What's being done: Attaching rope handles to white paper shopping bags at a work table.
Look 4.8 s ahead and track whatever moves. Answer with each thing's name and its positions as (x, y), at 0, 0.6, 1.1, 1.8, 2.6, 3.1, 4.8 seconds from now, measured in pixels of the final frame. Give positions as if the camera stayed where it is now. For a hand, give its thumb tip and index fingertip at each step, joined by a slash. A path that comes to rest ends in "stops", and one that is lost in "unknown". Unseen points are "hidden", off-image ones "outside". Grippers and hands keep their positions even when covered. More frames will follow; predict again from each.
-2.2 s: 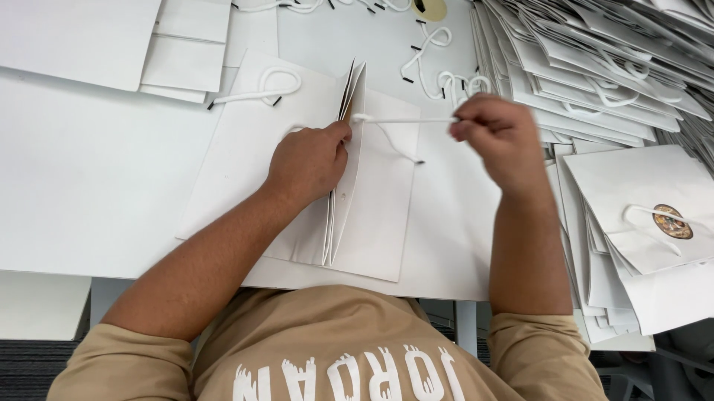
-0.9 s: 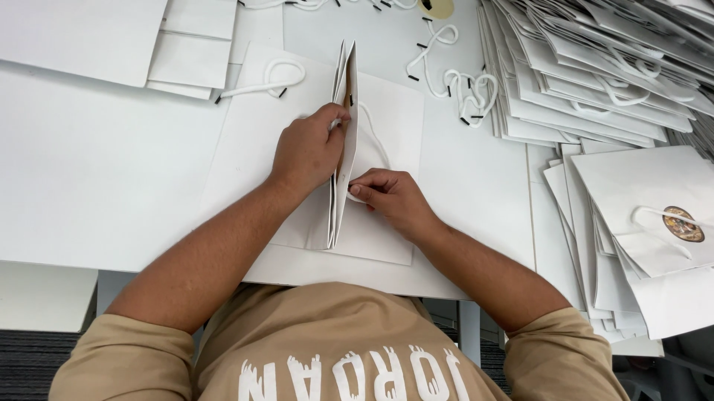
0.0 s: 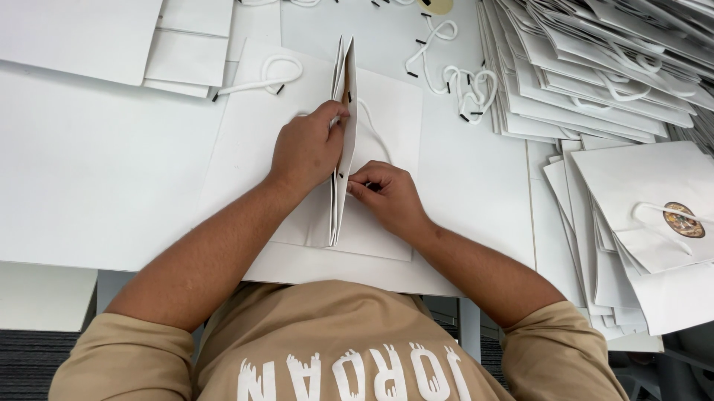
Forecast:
white rope handle with black tips: (383, 147) (371, 122) (387, 140) (392, 144) (353, 168) (490, 122) hidden
white rope handle with black tips: (281, 71) (281, 71) (281, 71) (281, 71) (281, 71) (281, 71) (287, 94)
left hand: (338, 125)/(343, 117) (340, 129)/(347, 121) (340, 131)/(356, 122) (347, 136)/(365, 126) (337, 126)/(351, 111) (336, 123)/(349, 109) (295, 115)/(273, 80)
right hand: (350, 186)/(347, 188) (346, 195)/(348, 171) (357, 191)/(359, 178) (359, 202)/(345, 193) (359, 216)/(351, 190) (532, 118)/(524, 124) unknown

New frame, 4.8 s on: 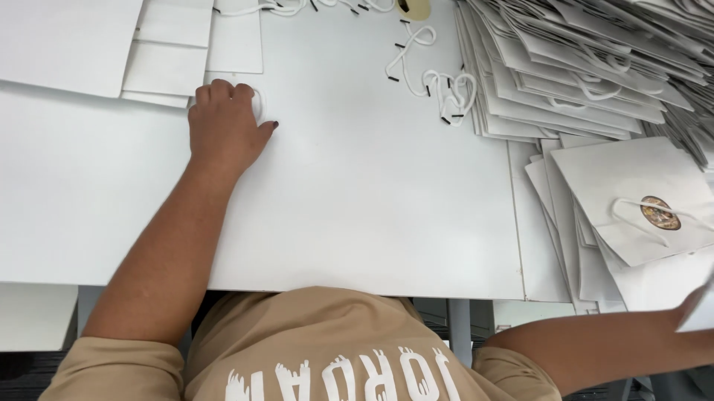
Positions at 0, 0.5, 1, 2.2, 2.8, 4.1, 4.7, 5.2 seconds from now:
white paper bag with round logo: hidden (684, 233) (622, 184) stops
white paper bag with round logo: (62, 42) (62, 42) (62, 42) outside (110, 7) (320, 137) (317, 141) (315, 145)
white rope handle with black tips: (258, 105) (233, 92) (240, 97) (353, 97) (396, 95) (416, 124) (393, 129) (417, 153)
left hand: (271, 125)/(246, 91) (253, 124)/(244, 101) (277, 119)/(274, 94) (156, 34)/outside (171, 72)/(150, 49) (370, 136)/(334, 92) (316, 118)/(319, 82) (326, 121)/(327, 85)

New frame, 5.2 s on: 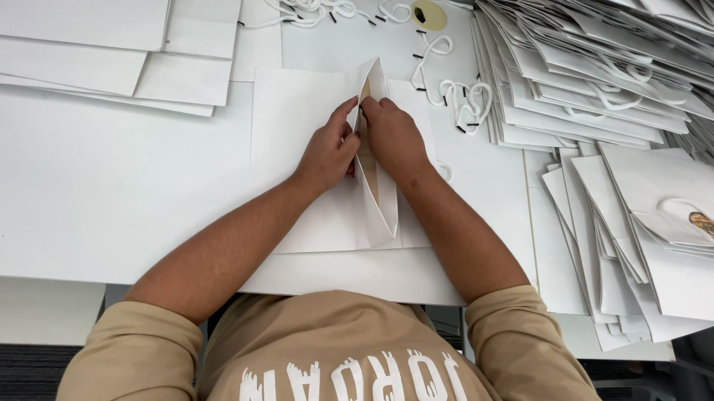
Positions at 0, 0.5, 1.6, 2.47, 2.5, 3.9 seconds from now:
white paper bag with round logo: (348, 165) (349, 167) (351, 167) (335, 183) (335, 184) (337, 168)
white rope handle with black tips: (444, 170) (446, 176) (390, 115) (358, 125) (358, 126) (327, 148)
left hand: (354, 136)/(356, 100) (367, 148)/(357, 103) (369, 140)/(365, 107) (343, 127)/(345, 123) (344, 125)/(346, 122) (371, 196)/(370, 190)
right hand: (373, 119)/(370, 113) (382, 132)/(378, 118) (381, 116)/(377, 108) (360, 133)/(363, 116) (359, 132)/(363, 116) (383, 189)/(365, 139)

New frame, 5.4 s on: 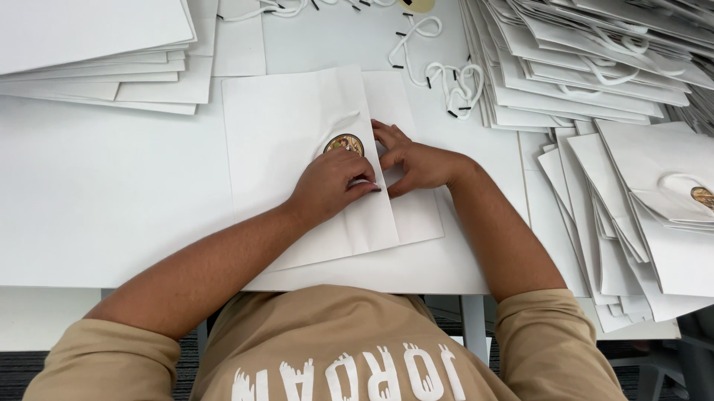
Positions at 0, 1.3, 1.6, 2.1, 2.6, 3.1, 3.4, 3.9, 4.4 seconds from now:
white paper bag with round logo: (329, 165) (333, 169) (329, 171) (323, 178) (303, 164) (320, 169) stops
white rope handle with black tips: (318, 145) (303, 158) (335, 193) (338, 198) hidden hidden hidden hidden hidden
white rope handle with black tips: (472, 84) (472, 84) (472, 84) (472, 84) (472, 84) (459, 86) (359, 121) (353, 131) (349, 139)
left hand: (375, 190)/(365, 182) (325, 168)/(304, 171) (351, 141)/(328, 116) (357, 158)/(349, 95) (298, 138)/(302, 102) (313, 150)/(322, 108) (318, 152)/(324, 109) (320, 153)/(322, 111) (324, 156)/(324, 112)
right hand: (387, 201)/(368, 181) (397, 146)/(378, 130) (395, 135)/(381, 120) (398, 118)/(387, 105) (429, 109)/(427, 91) (474, 86)/(473, 75) (365, 98)/(373, 84) (340, 104)/(333, 96) (346, 111)/(340, 111)

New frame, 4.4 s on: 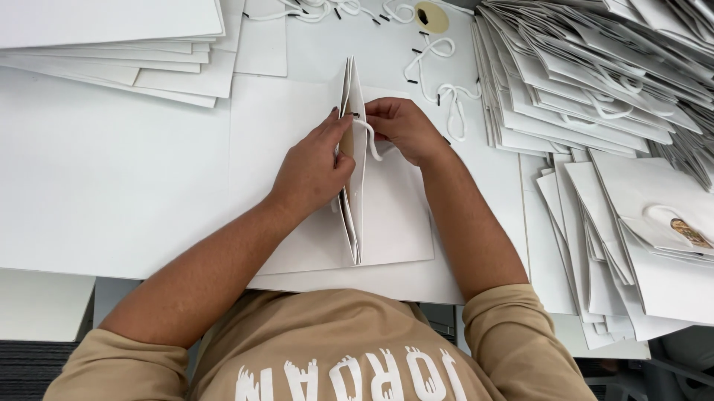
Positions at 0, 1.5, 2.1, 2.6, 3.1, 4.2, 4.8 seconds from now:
white rope handle with black tips: (374, 145) (431, 139) (371, 146) (396, 101) (501, 133) (372, 145) (378, 146)
right hand: (363, 117)/(357, 117) (363, 124)/(365, 122) (366, 119)/(358, 120) (495, 61)/(488, 63) (681, 92)/(664, 112) (353, 205)/(350, 176) (363, 201)/(367, 189)

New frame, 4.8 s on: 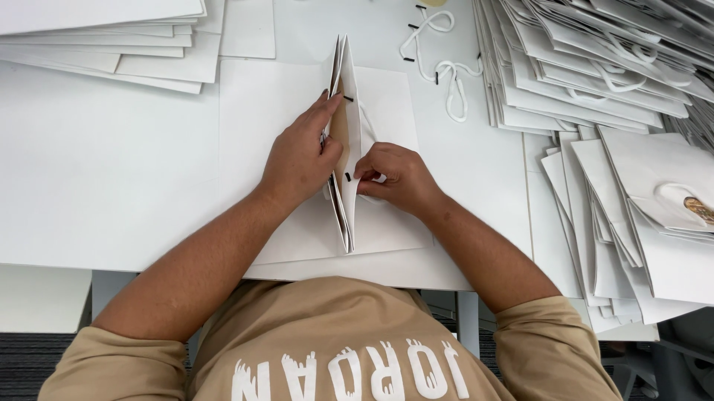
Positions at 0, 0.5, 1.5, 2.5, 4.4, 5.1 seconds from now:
white paper bag with round logo: (331, 162) (333, 161) (334, 161) (340, 158) (683, 217) (683, 217)
white paper bag with round logo: (100, 10) (100, 10) (100, 10) (100, 10) outside (342, 140)
white rope handle with black tips: (369, 129) (372, 128) (375, 132) (422, 135) hidden hidden
left hand: (330, 141)/(336, 92) (329, 142)/(338, 93) (329, 142)/(337, 94) (330, 146)/(334, 96) (184, 18)/outside (276, 212)/(277, 173)
right hand: (358, 187)/(361, 175) (363, 194)/(350, 176) (377, 189)/(353, 185) (449, 129)/(436, 138) outside/(712, 189) (471, 111)/(473, 102)

